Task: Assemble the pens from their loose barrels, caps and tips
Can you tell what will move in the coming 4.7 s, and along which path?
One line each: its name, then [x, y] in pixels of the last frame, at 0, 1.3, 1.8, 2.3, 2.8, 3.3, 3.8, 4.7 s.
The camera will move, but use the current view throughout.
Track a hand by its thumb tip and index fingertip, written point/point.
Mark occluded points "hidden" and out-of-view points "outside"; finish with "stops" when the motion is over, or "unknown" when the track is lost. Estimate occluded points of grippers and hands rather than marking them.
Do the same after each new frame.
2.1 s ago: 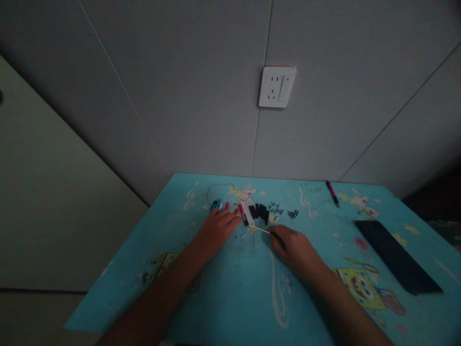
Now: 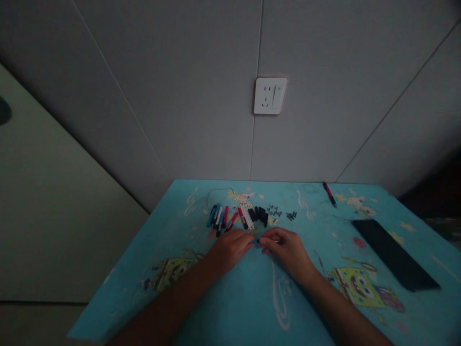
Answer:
blue pen barrel: [254, 241] [250, 231] [243, 225] [242, 224] [242, 225] [243, 224] [243, 223] [237, 217]
black pen grip with refill: [265, 241] [263, 233] [255, 239] [254, 237] [253, 239] [256, 235] [256, 233] [253, 224]
left hand: [253, 246]/[255, 243] [247, 229]/[240, 219] [236, 219]/[231, 210] [234, 216]/[227, 206] [233, 217]/[228, 208] [234, 217]/[227, 208] [234, 218]/[228, 207] [227, 213]/[220, 205]
right hand: [262, 239]/[263, 240] [270, 232]/[271, 247] [259, 243]/[261, 256] [258, 245]/[258, 253] [257, 247]/[256, 254] [259, 241]/[257, 243] [262, 237]/[261, 241] [277, 222]/[278, 221]

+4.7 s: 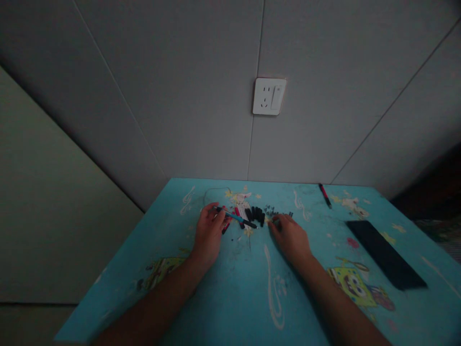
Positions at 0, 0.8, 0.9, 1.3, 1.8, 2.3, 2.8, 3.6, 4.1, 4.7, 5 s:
blue pen barrel: [234, 217] [233, 219] [233, 219] [231, 218] [233, 216] [236, 216] [237, 217] [237, 219] [236, 222] [238, 230] [236, 230]
black pen grip with refill: [249, 224] [248, 230] [247, 230] [246, 228] [248, 222] [253, 221] [254, 222] [253, 227] [251, 234] [244, 250] [241, 247]
small pen tip: hidden hidden hidden hidden [260, 226] [263, 225] [263, 226] [261, 233] [256, 240] [248, 251] [243, 257]
left hand: [223, 213]/[217, 205] [223, 213]/[219, 206] [222, 213]/[218, 206] [220, 211]/[215, 204] [220, 211]/[214, 205] [223, 213]/[217, 208] [225, 214]/[218, 209] [226, 214]/[218, 208] [224, 215]/[217, 207] [237, 224]/[229, 205] [236, 220]/[231, 206]
right hand: [273, 223]/[275, 222] [276, 224]/[277, 224] [276, 223]/[277, 225] [277, 224]/[276, 224] [266, 229]/[262, 226] [269, 227]/[264, 225] [268, 228]/[264, 225] [262, 233]/[258, 233] [254, 244]/[253, 252] [249, 257]/[241, 279] [260, 238]/[253, 256]

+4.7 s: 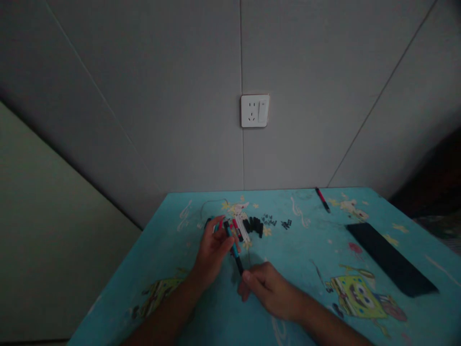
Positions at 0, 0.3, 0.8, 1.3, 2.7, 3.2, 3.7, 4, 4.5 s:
blue pen barrel: [233, 245] [232, 244] [231, 249] [233, 250] [247, 235] [333, 192] [325, 198] stops
black pen grip with refill: [240, 266] [238, 263] [231, 268] [233, 269] [255, 248] [338, 201] [334, 205] stops
small pen tip: [246, 266] [242, 273] [233, 281] [235, 280] hidden hidden hidden hidden hidden
left hand: [232, 238]/[224, 219] [233, 233]/[226, 219] [236, 236]/[232, 220] [238, 238]/[235, 222] [237, 242]/[234, 223] [237, 244]/[243, 241] [236, 243]/[241, 245] [231, 237]/[235, 238] [201, 223]/[204, 220]
right hand: [247, 272]/[241, 297] [258, 250]/[253, 270] [256, 255]/[255, 270] [253, 258]/[255, 274] [258, 252]/[253, 241] [336, 199]/[336, 198] [331, 200]/[330, 203] [307, 214]/[304, 211] [297, 231]/[290, 225]

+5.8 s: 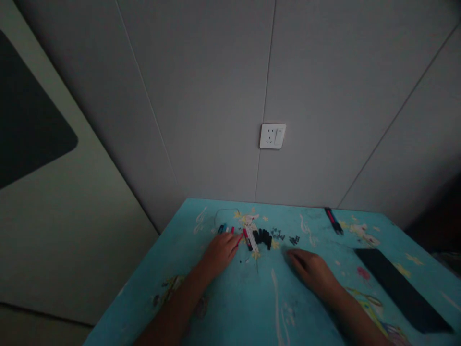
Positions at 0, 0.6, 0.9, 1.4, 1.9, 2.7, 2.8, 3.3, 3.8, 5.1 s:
pink pen barrel: [239, 237] [239, 240] [234, 231] [255, 255] [245, 246] [242, 255] [245, 251] [250, 261] [237, 262] [249, 264]
pink pen barrel: [247, 238] [247, 238] [247, 238] [247, 238] [239, 242] [237, 242] stops
left hand: [238, 246]/[243, 237] [237, 246]/[241, 240] [232, 237]/[236, 236] [245, 254]/[255, 249] [238, 246]/[243, 244] [236, 248]/[244, 248] [236, 248]/[244, 248] [244, 257]/[249, 259] [245, 254]/[247, 260] [251, 267]/[242, 268]
right hand: [292, 259]/[285, 257] [251, 263]/[247, 263] [248, 265]/[247, 268] [262, 259]/[258, 260] [260, 265]/[257, 269] [260, 260]/[252, 256] [258, 261]/[253, 259] [265, 255]/[265, 257] [253, 275]/[251, 272] [257, 265]/[256, 264]

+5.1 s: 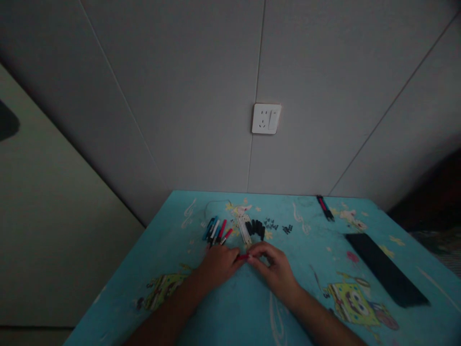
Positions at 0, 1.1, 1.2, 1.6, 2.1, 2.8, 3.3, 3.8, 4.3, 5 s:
pink pen barrel: [242, 258] [241, 256] [240, 256] [239, 248] [241, 255] [249, 256] [248, 263] [247, 263] [248, 262] [246, 259]
white ink refill: hidden hidden hidden hidden hidden [263, 223] [270, 229] [271, 247] [269, 253] [262, 249]
left hand: [244, 259]/[235, 260] [243, 254]/[237, 257] [242, 251]/[237, 256] [241, 247]/[236, 251] [242, 252]/[236, 255] [252, 269]/[248, 253] [250, 269]/[243, 263] [251, 270]/[243, 265] [251, 269]/[243, 264] [249, 268]/[245, 261]
right hand: [251, 259]/[250, 258] [250, 241]/[247, 242] [246, 241]/[245, 242] [249, 239]/[248, 239] [251, 239]/[248, 241] [272, 244]/[268, 242] [272, 246]/[266, 244] [267, 254]/[265, 253] [261, 258]/[258, 258] [258, 257]/[251, 250]

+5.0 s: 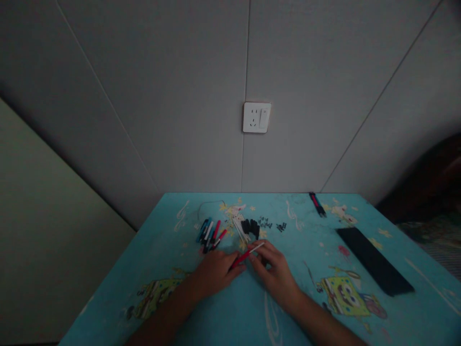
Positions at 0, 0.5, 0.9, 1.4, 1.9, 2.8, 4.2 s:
white ink refill: [256, 248] [252, 247] [252, 253] [253, 255] [257, 254] [244, 250] [242, 257]
left hand: [244, 268]/[240, 261] [241, 271]/[234, 272] [236, 271]/[232, 274] [238, 264]/[234, 270] [237, 262]/[241, 253] [238, 255]/[241, 251] [240, 260]/[240, 257]
right hand: [252, 257]/[245, 250] [246, 260]/[243, 260] [245, 262]/[242, 260] [246, 262]/[240, 259] [254, 256]/[250, 257] [252, 250]/[248, 251] [249, 259]/[251, 263]

